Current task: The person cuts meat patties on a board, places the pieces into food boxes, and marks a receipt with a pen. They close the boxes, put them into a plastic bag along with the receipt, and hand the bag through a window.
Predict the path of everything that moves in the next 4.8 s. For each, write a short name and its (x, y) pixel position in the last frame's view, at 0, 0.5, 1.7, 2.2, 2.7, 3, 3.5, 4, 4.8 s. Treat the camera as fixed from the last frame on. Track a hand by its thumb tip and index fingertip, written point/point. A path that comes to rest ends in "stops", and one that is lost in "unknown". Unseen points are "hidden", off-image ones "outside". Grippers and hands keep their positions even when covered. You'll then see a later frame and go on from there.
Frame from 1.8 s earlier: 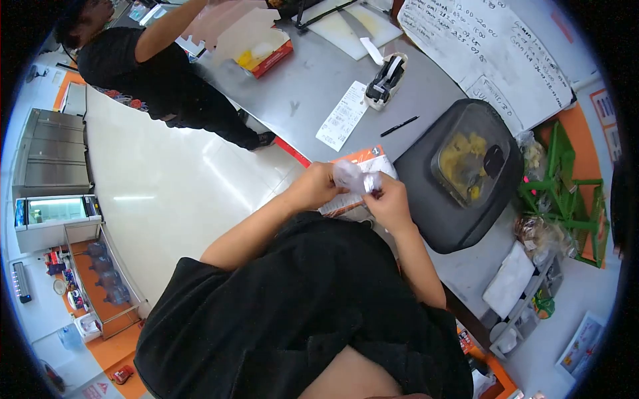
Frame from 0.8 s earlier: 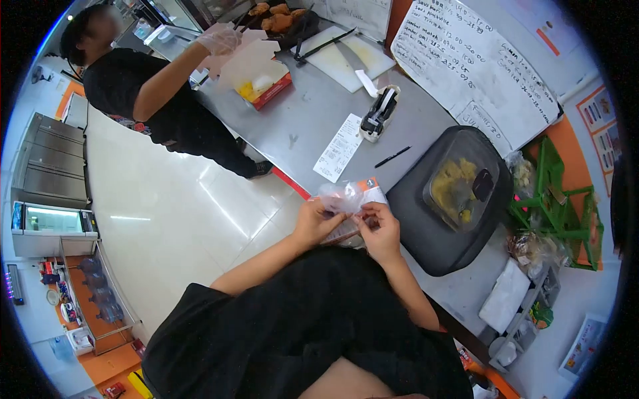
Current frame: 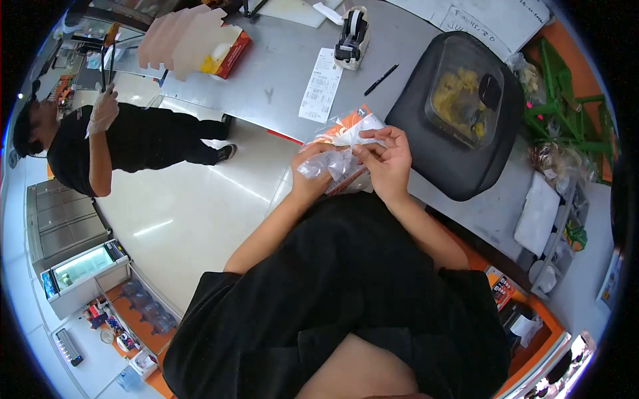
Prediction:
clear plastic bag with food box inside: (341, 153) (342, 153) (345, 149) (341, 150) (341, 150) (341, 150) (341, 151) (343, 154) (356, 152)
left hand: (341, 162)/(335, 154) (338, 164)/(337, 152) (342, 165)/(341, 154) (343, 161)/(338, 150) (342, 160)/(340, 153) (341, 160)/(339, 154) (343, 162)/(339, 155) (338, 167)/(338, 158) (353, 163)/(350, 151)
right hand: (359, 147)/(376, 135) (356, 153)/(373, 140) (358, 156)/(355, 140) (357, 156)/(371, 140) (358, 148)/(373, 139) (359, 149)/(375, 141) (358, 149)/(374, 140) (353, 161)/(359, 136) (372, 156)/(380, 148)

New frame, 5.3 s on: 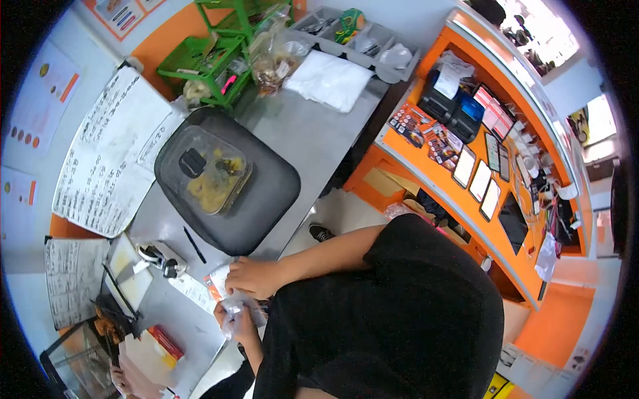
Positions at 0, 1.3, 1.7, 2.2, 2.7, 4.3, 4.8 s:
clear plastic bag with food box inside: (235, 302) (269, 318) (376, 256) (491, 149) (527, 140) (576, 128) (579, 125)
left hand: (239, 303)/(228, 304) (268, 313)/(271, 312) (387, 261)/(400, 250) (484, 135)/(490, 125) (526, 143)/(536, 122) (421, 78)/(418, 69) (405, 86)/(402, 73)
right hand: (245, 295)/(236, 293) (254, 293)/(244, 289) (365, 226)/(355, 219) (493, 151)/(495, 130) (522, 145)/(529, 137) (584, 120)/(586, 123) (593, 135)/(594, 133)

